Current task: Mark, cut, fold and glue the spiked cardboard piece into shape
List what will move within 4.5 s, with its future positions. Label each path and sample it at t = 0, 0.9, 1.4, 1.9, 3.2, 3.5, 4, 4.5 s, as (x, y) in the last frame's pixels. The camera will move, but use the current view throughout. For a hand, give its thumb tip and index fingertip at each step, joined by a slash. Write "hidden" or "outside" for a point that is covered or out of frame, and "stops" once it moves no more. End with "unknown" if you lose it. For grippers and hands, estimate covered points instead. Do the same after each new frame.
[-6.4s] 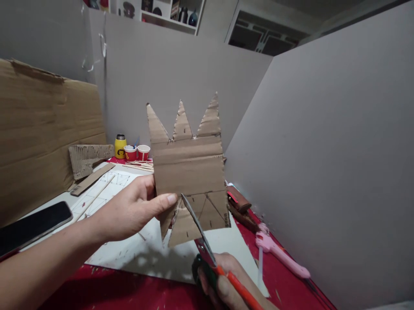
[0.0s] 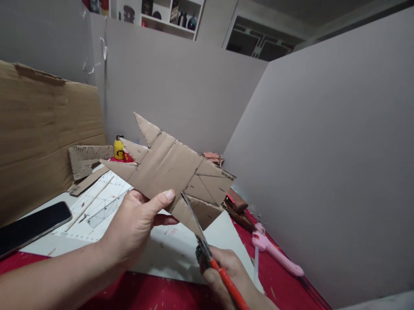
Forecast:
spiked cardboard piece: (166, 169) (166, 169) (167, 171) (169, 174) (150, 144) (166, 160) (174, 169) (175, 170)
scissors with orange and green handles: (206, 250) (207, 250) (208, 254) (208, 254) (221, 250) (208, 250) (199, 246) (198, 246)
small triangular cardboard scrap: (206, 214) (208, 213) (212, 216) (214, 217) (166, 187) (161, 203) (158, 206) (168, 214)
left hand: (178, 188)/(155, 206) (178, 190)/(170, 203) (180, 192)/(152, 215) (179, 194)/(165, 206) (157, 165)/(153, 163) (163, 178)/(157, 179) (173, 184)/(173, 176) (174, 182)/(172, 179)
right hand: (202, 272)/(211, 281) (202, 270)/(210, 277) (199, 273)/(210, 276) (199, 272)/(209, 277) (217, 275)/(221, 271) (212, 275)/(216, 276) (205, 263)/(213, 286) (207, 260)/(199, 284)

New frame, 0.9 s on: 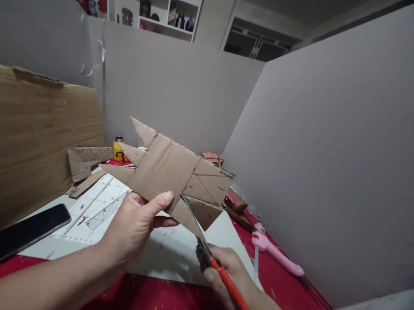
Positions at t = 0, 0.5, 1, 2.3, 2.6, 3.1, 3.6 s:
spiked cardboard piece: (164, 171) (165, 172) (166, 175) (148, 146) (164, 162) (172, 170) (173, 171)
scissors with orange and green handles: (206, 251) (207, 254) (207, 255) (220, 250) (207, 251) (198, 247) (197, 246)
small triangular cardboard scrap: (206, 214) (210, 217) (212, 218) (164, 188) (160, 204) (156, 208) (167, 215)
left hand: (176, 191)/(168, 204) (177, 194)/(150, 216) (177, 195)/(163, 207) (155, 167)/(151, 164) (161, 179)/(156, 181) (171, 186)/(171, 177) (172, 183)/(171, 180)
right hand: (201, 271)/(209, 277) (198, 274)/(209, 276) (198, 273)/(208, 277) (216, 275)/(220, 271) (211, 276)/(216, 277) (204, 264)/(213, 287) (206, 260)/(199, 285)

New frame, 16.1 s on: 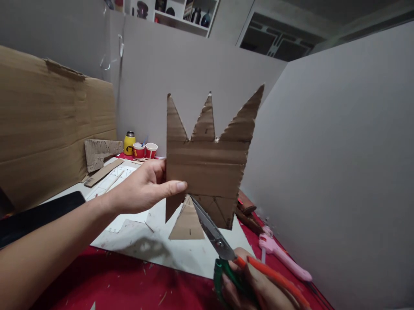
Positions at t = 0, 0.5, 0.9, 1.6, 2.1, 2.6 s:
spiked cardboard piece: (206, 171) (196, 152) (173, 137) (180, 151) (206, 192) (179, 159)
scissors with orange and green handles: (226, 251) (219, 250) (234, 239) (190, 235) (216, 234) (216, 234)
small triangular cardboard scrap: (187, 223) (182, 205) (189, 188) (195, 203) (211, 250) (176, 286)
left hand: (195, 188)/(198, 183) (189, 172)/(188, 171) (177, 161)/(175, 153) (190, 175)/(183, 171) (214, 216)/(205, 208) (186, 175)/(177, 172)
right hand: (242, 264)/(231, 292) (234, 275)/(217, 283) (225, 256)/(212, 247) (201, 243)/(199, 228) (215, 242)/(207, 246) (194, 289)/(186, 269)

